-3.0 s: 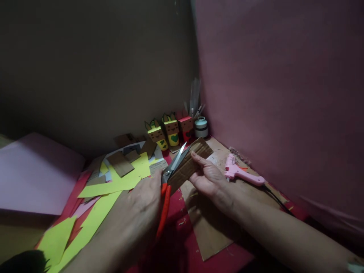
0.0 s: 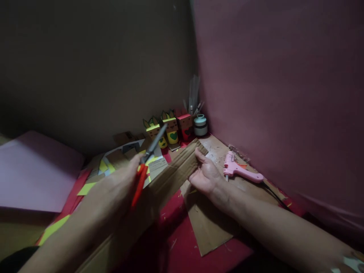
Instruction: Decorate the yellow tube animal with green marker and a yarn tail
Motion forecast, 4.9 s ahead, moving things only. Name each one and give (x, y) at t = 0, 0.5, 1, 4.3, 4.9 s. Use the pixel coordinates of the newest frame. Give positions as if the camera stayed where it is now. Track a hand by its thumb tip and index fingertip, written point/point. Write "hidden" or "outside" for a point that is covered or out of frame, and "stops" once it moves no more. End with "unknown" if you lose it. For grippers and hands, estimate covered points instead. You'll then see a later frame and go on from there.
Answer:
red and yellow handled scissors: (144, 161) (137, 172) (134, 175) hidden hidden
long brown cardboard strip: (158, 190) (153, 186) (155, 187) (170, 183) (161, 185)
left hand: (142, 177)/(145, 161) (142, 187)/(144, 183) (140, 194)/(142, 177) unknown
right hand: (194, 149)/(190, 147) (191, 150)/(190, 145) (181, 166)/(184, 159) (192, 147)/(195, 146) unknown

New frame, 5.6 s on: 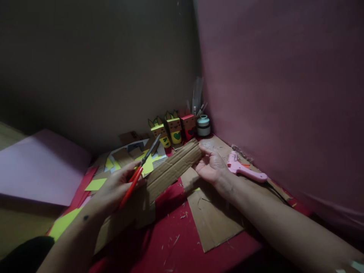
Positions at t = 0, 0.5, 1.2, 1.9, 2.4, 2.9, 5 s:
red and yellow handled scissors: (142, 163) (138, 167) (135, 170) (124, 167) (115, 178) (121, 185) (96, 175)
long brown cardboard strip: (156, 183) (151, 187) (154, 186) (161, 180) (170, 173) hidden (167, 169)
left hand: (149, 179)/(148, 171) (141, 184)/(143, 177) (139, 187)/(142, 178) (130, 183)/(133, 167) (121, 192)/(126, 180) (114, 207)/(131, 178) (96, 190)/(110, 171)
right hand: (195, 146)/(196, 144) (187, 157)/(189, 154) (187, 159)/(189, 155) (188, 159)/(190, 156) (193, 157)/(194, 152) unknown

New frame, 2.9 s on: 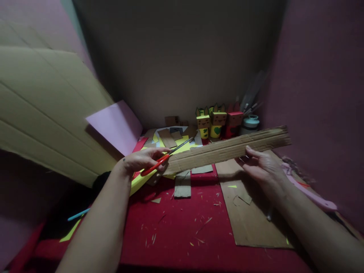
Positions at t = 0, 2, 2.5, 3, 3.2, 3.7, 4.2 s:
red and yellow handled scissors: (169, 155) (156, 140) (163, 142) (162, 142) (161, 142) (162, 145) (165, 147)
long brown cardboard strip: hidden (208, 156) (202, 160) (201, 162) (205, 161) (208, 159) (208, 160)
left hand: (164, 169)/(175, 152) (154, 151)/(164, 141) (160, 155)/(169, 143) (163, 151)/(167, 151) (162, 151)/(169, 146) (162, 154)/(170, 150) (164, 156)/(169, 155)

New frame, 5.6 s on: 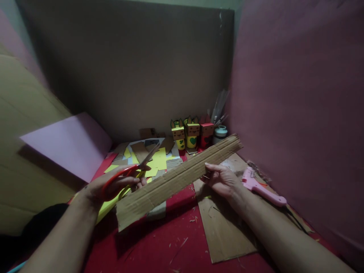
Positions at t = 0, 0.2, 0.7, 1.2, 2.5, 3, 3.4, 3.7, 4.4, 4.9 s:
red and yellow handled scissors: (140, 167) (143, 166) (155, 170) (161, 172) (146, 155) (130, 150) (118, 152) (139, 177) stops
long brown cardboard strip: (180, 178) (181, 184) (183, 186) (183, 187) (195, 160) (196, 179) (193, 165) (183, 171) (155, 161) (160, 167)
left hand: (139, 181)/(149, 170) (142, 181)/(151, 173) (153, 185)/(159, 183) (159, 188)/(163, 183) (142, 166)/(146, 153) (131, 158)/(130, 144) (129, 162)/(126, 154) (142, 179)/(140, 173) (172, 178)/(172, 180) (176, 184)/(176, 180)
right hand: (204, 165)/(207, 162) (204, 166)/(208, 162) (205, 165)/(209, 162) (204, 165)/(209, 162) (221, 151)/(218, 151) (226, 182)/(212, 174) (206, 175)/(208, 172) (200, 182)/(199, 181) (182, 217)/(171, 207) (184, 193)/(176, 198)

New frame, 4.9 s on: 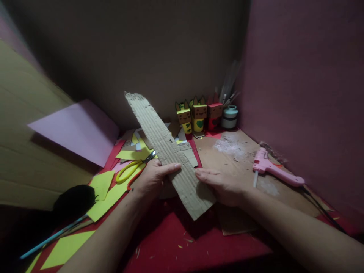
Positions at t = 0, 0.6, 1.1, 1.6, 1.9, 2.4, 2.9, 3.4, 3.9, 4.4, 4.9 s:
long brown cardboard strip: (167, 149) (171, 151) (167, 143) (166, 137) (172, 145) (169, 139) (158, 143) (171, 146) (172, 149) (177, 152) (179, 146)
left hand: (185, 166)/(184, 162) (184, 168)/(186, 165) (186, 171)/(189, 167) (191, 176)/(193, 172) (190, 178)/(192, 176) (190, 177)/(192, 174) (185, 171)/(186, 171) (178, 166)/(179, 153) (183, 169)/(183, 158) (198, 188)/(195, 165) (208, 206)/(200, 164)
right hand: (194, 174)/(186, 179) (193, 192)/(182, 181) (191, 193)/(181, 180) (189, 196)/(182, 189) (191, 197)/(182, 189) (190, 196)/(181, 187) (195, 170)/(181, 194) (195, 176)/(191, 164) (195, 185)/(186, 168) (197, 181)/(185, 167) (196, 175)/(188, 162)

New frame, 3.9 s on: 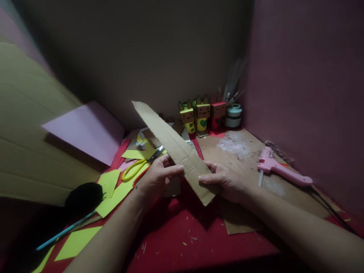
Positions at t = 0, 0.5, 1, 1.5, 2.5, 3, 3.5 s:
left hand: (187, 167)/(187, 156) (202, 186)/(199, 164) (212, 205)/(204, 163) (180, 153)/(181, 151) (177, 153)/(182, 152) (176, 153)/(180, 153) (179, 156)/(184, 155)
right hand: (199, 183)/(190, 167) (201, 179)/(189, 166) (200, 173)/(192, 160) (196, 199)/(186, 181) (202, 208)/(188, 192) (198, 204)/(187, 190) (195, 186)/(189, 177)

